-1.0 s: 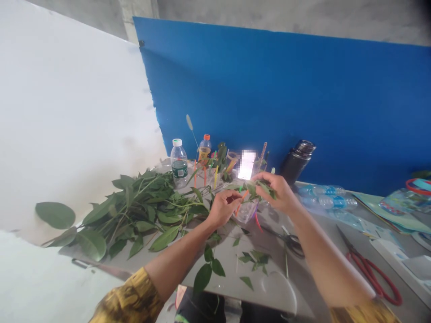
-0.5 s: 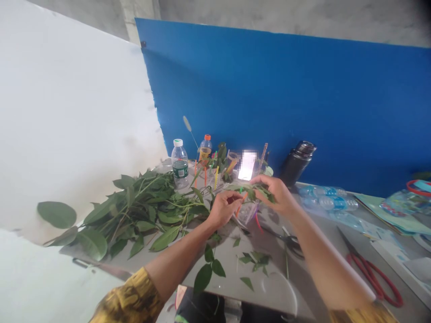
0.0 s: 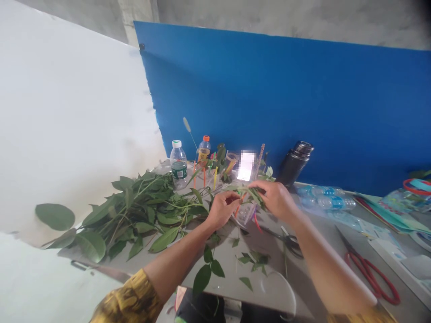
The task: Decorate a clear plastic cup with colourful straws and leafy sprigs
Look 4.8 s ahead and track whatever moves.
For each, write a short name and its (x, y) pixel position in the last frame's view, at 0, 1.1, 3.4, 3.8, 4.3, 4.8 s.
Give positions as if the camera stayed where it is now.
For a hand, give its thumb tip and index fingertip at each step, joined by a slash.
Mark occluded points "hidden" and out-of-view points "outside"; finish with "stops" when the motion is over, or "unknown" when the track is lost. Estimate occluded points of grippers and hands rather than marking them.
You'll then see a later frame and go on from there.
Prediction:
left hand: (244, 201)/(241, 205) (232, 204)/(235, 202) (236, 205)/(240, 211) (236, 207)/(241, 210) (234, 209)/(240, 206) (234, 211)/(239, 212)
right hand: (255, 191)/(246, 190) (258, 216)/(256, 211) (244, 217)/(246, 206) (246, 218)/(246, 204) (247, 222)/(248, 206) (260, 216)/(264, 213)

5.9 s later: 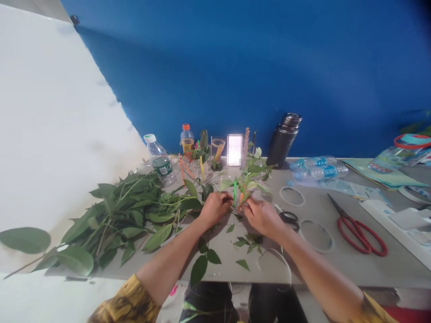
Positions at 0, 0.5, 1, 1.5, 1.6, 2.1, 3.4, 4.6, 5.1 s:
long leafy branch: hidden hidden hidden hidden hidden (198, 200) (198, 203) (183, 208) (184, 206)
left hand: (230, 202)/(234, 203) (227, 200)/(231, 200) (232, 202)/(236, 204) (233, 203)/(234, 206) (233, 203)/(235, 206) (207, 187)/(211, 190) (196, 187)/(194, 191) (185, 173)/(184, 177) (197, 212)/(191, 210)
right hand: (245, 206)/(242, 204) (248, 207)/(243, 198) (248, 206)/(244, 212) (247, 207)/(242, 203) (247, 207)/(241, 206) (250, 207)/(250, 213) (239, 221)/(243, 228) (205, 212)/(206, 220) unknown

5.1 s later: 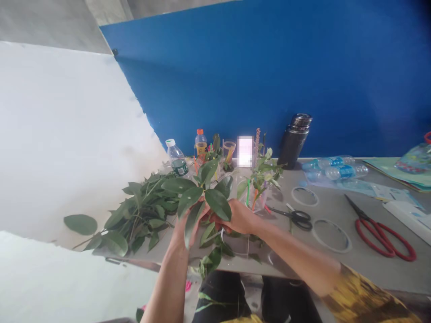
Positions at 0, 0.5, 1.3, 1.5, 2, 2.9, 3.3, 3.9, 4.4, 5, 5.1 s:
long leafy branch: (201, 199) (188, 198) stops
single broad green leaf: (218, 204) (217, 195) (228, 202) (224, 199) (228, 197) (235, 190) (242, 187) (238, 187) (237, 186) (236, 171) (235, 170)
black-handled scissors: (296, 217) (296, 217) (296, 217) (296, 217) (295, 216) (295, 233) (264, 230) (257, 226) (255, 224) (250, 203) (247, 202)
left hand: (212, 205)/(206, 204) (207, 202)/(201, 206) (229, 210)/(224, 221) (227, 205)/(222, 212) (231, 204)/(223, 208) (236, 198)/(228, 200) (242, 194)/(234, 196) (239, 193)/(232, 195) (237, 192)/(231, 195) (236, 173)/(229, 175) (235, 172)/(229, 174)

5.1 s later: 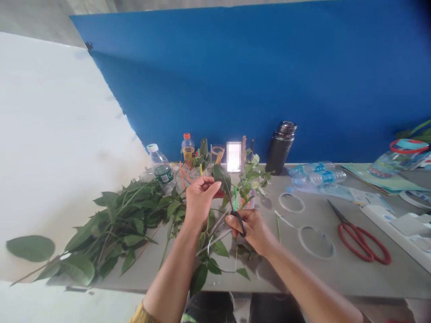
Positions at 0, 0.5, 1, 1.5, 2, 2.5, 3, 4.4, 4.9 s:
single broad green leaf: (222, 179) (222, 178) (224, 177) (218, 168) (225, 171) stops
left hand: (223, 182)/(216, 183) (222, 180)/(216, 181) (224, 177)/(218, 178) (216, 169)/(214, 168) (220, 172)/(218, 171) (222, 172)/(219, 171) (225, 174)/(220, 172) (225, 175)/(216, 175) (225, 175)/(217, 176)
right hand: (225, 216)/(236, 236) (221, 213)/(233, 230) (224, 211)/(232, 230) (235, 216)/(242, 236) (226, 207)/(233, 228) (224, 207)/(236, 227) (225, 207)/(234, 226) (221, 205)/(229, 224) unknown

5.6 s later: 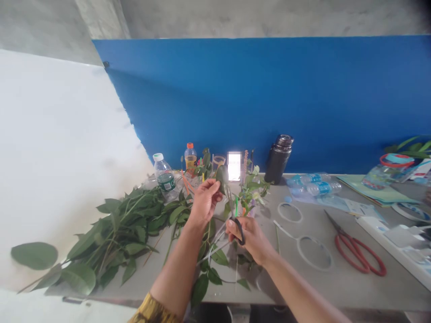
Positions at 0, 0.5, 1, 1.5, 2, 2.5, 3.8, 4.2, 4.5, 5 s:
left hand: (222, 182)/(216, 184) (229, 188)/(224, 188) (222, 187)/(225, 189) (221, 183)/(217, 186) (225, 186)/(217, 188) (225, 185)/(218, 189) (218, 182)/(211, 187) (217, 182)/(210, 186) (226, 187)/(218, 189) (226, 187)/(219, 190)
right hand: (227, 220)/(228, 239) (223, 217)/(229, 236) (222, 218)/(234, 233) (225, 219)/(226, 236) (223, 218)/(224, 235) (222, 218)/(229, 238) (226, 228)/(228, 247) (228, 230)/(230, 249) (229, 222)/(230, 240) (226, 220)/(233, 240)

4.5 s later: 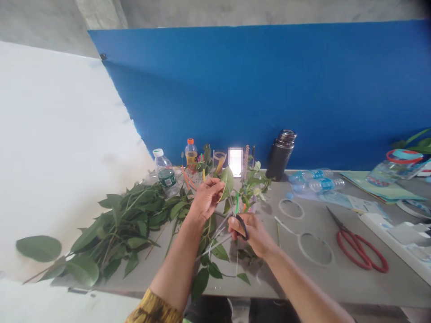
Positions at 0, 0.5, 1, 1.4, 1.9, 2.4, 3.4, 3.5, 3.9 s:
single broad green leaf: (227, 181) (228, 180) (229, 178) (229, 179) (227, 178) (226, 180) (226, 162) (228, 161) (234, 164)
black-handled scissors: (238, 218) (237, 217) (238, 215) (237, 214) (238, 215) (234, 216) (244, 242) (245, 244) (240, 241)
left hand: (227, 183)/(218, 185) (226, 183)/(219, 186) (232, 190)/(225, 193) (231, 192)/(224, 196) (235, 197)/(229, 201) (227, 182)/(217, 187) (229, 168)/(220, 165) (230, 168)/(224, 163) (233, 171)/(232, 171)
right hand: (229, 218)/(230, 235) (226, 216)/(233, 235) (226, 213)/(236, 232) (225, 213)/(234, 231) (225, 212)/(234, 230) (223, 216)/(231, 234) (246, 264)/(246, 250) (250, 263)/(247, 248) (244, 249)/(246, 245)

